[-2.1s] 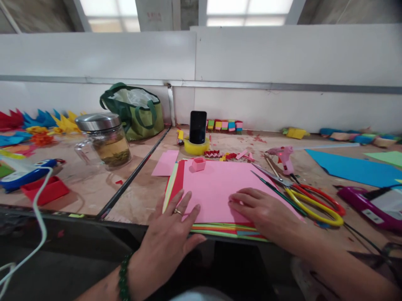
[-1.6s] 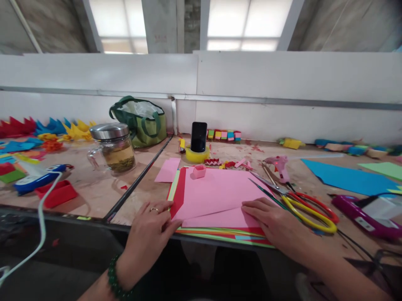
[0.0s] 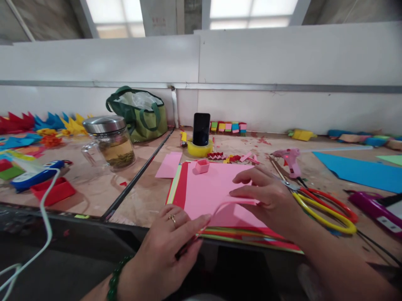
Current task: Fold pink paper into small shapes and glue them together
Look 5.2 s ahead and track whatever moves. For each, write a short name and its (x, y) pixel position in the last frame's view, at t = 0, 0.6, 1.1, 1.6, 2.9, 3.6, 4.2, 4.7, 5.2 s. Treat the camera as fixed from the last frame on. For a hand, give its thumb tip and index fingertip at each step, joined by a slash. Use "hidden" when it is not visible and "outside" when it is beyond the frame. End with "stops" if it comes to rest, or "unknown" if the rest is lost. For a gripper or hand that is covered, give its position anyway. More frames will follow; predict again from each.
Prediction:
pink square folding paper: (226, 205) (220, 209) (217, 210) (224, 197) (218, 212) (212, 196) (220, 205) (227, 210) (226, 207)
left hand: (195, 240)/(209, 217) (188, 202)/(192, 171) (180, 212)/(204, 201) (197, 198)/(190, 207) (231, 245)/(217, 203) (199, 203)/(190, 175) (195, 203)/(193, 171) (197, 216)/(207, 210) (188, 208)/(203, 210)
right hand: (244, 194)/(232, 199) (253, 201)/(236, 204) (256, 221)/(234, 211) (245, 204)/(245, 185) (230, 216)/(223, 208) (251, 211)/(245, 210) (213, 187)/(208, 177) (244, 197)/(229, 199) (258, 211)/(246, 210)

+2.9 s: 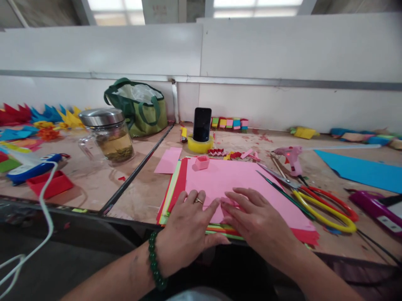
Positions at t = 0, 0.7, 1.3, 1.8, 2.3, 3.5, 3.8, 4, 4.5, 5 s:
pink square folding paper: (217, 209) (212, 192) (219, 201) (227, 207) (226, 203) (211, 192) (222, 198) (222, 197) (223, 201) (212, 202)
left hand: (231, 242)/(217, 200) (199, 199)/(190, 171) (194, 200)/(193, 167) (196, 212)/(207, 207) (188, 204)/(202, 206) (205, 205)/(214, 201) (188, 202)/(204, 203) (183, 205)/(199, 205) (185, 204)/(197, 210) (189, 200)/(192, 191)
right hand: (229, 213)/(222, 205) (251, 208)/(245, 207) (213, 183)/(208, 173) (245, 194)/(230, 196) (259, 209)/(246, 208) (239, 205)/(230, 196) (250, 208)/(232, 204) (251, 207)/(234, 201) (254, 205)/(236, 201) (245, 204)/(230, 200)

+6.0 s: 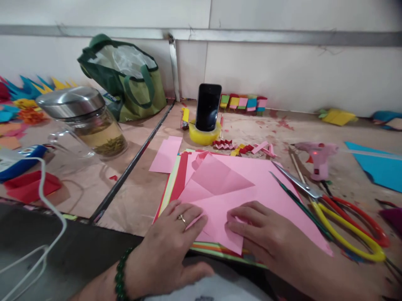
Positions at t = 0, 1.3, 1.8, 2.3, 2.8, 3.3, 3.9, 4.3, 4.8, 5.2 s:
pink square folding paper: (217, 201) (212, 196) (213, 197) (213, 196) (213, 195) (215, 196) (214, 194) (215, 197) (217, 198) (204, 200)
left hand: (214, 270)/(209, 220) (203, 244)/(210, 224) (199, 236)/(208, 225) (198, 237)/(209, 228) (219, 254)/(218, 232) (215, 252)/(218, 232) (207, 256)/(213, 234) (206, 256)/(213, 234) (194, 214)/(190, 211) (213, 244)/(213, 215)
right hand: (242, 230)/(227, 233) (224, 206)/(233, 214) (225, 205)/(233, 214) (225, 207)/(234, 215) (224, 216)/(226, 192) (247, 211)/(243, 188) (220, 221)/(224, 221) (249, 213)/(250, 215) (265, 219)/(244, 208) (233, 236)/(220, 236)

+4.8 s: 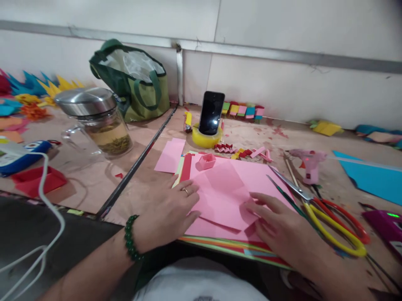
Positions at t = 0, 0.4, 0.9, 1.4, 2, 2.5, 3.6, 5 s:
pink square folding paper: (220, 197) (207, 198) (205, 199) (202, 200) (201, 200) (201, 202) (202, 201) (207, 200)
left hand: (199, 212)/(195, 209) (217, 240)/(216, 213) (202, 244)/(207, 230) (198, 247)/(209, 237) (195, 248)/(210, 239) (192, 251)/(208, 242) (200, 253)/(214, 239) (212, 248)/(215, 225)
right hand: (263, 218)/(244, 207) (235, 231)/(223, 232) (229, 221)/(229, 223) (212, 204)/(216, 206) (207, 205)/(212, 203) (207, 205)/(211, 203) (216, 222)/(211, 181) (243, 190)/(224, 179)

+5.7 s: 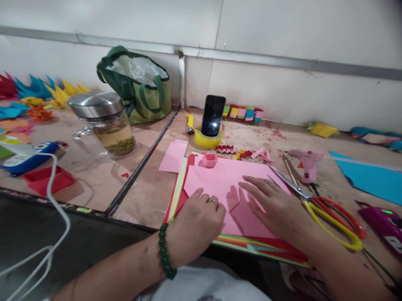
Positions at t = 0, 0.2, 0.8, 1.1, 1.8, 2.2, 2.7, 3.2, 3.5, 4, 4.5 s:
small pink folded paper box: (209, 160) (217, 157) (223, 152) stops
left hand: (223, 223)/(216, 216) (214, 211)/(217, 210) (210, 226)/(215, 210) (209, 227)/(211, 213) (205, 222)/(214, 211) (206, 224)/(213, 211) (206, 222)/(214, 212) (206, 223)/(213, 213) (205, 221)/(213, 213) (206, 224)/(214, 215) (204, 220)/(210, 216)
right hand: (255, 198)/(238, 186) (254, 202)/(236, 193) (227, 226)/(219, 230) (235, 213)/(231, 217) (228, 199)/(232, 204) (229, 200)/(232, 204) (229, 200)/(233, 205) (222, 208)/(227, 184) (241, 205)/(237, 187) (241, 211)/(224, 210) (264, 198)/(250, 186)

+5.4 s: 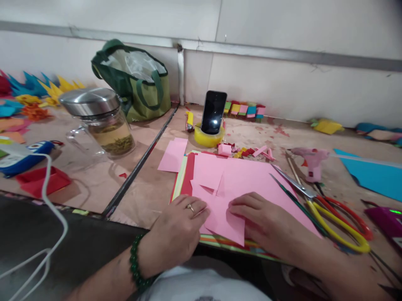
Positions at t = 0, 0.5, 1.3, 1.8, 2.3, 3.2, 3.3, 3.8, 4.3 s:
pink square folding paper: (217, 204) (215, 200) (213, 199) (213, 199) (214, 198) (216, 199) (216, 199) (216, 197) (218, 195)
left hand: (199, 223)/(212, 214) (202, 233)/(210, 227) (203, 230)/(214, 222) (203, 233)/(213, 223) (205, 236)/(217, 225) (206, 237)/(218, 226) (210, 239)/(218, 228) (237, 248)/(230, 219) (238, 247)/(232, 220)
right hand: (245, 221)/(228, 217) (226, 205)/(233, 212) (226, 205)/(233, 211) (226, 205)/(232, 211) (224, 210)/(230, 189) (239, 205)/(237, 188) (239, 203)/(238, 188) (240, 203)/(238, 188) (251, 203)/(244, 202)

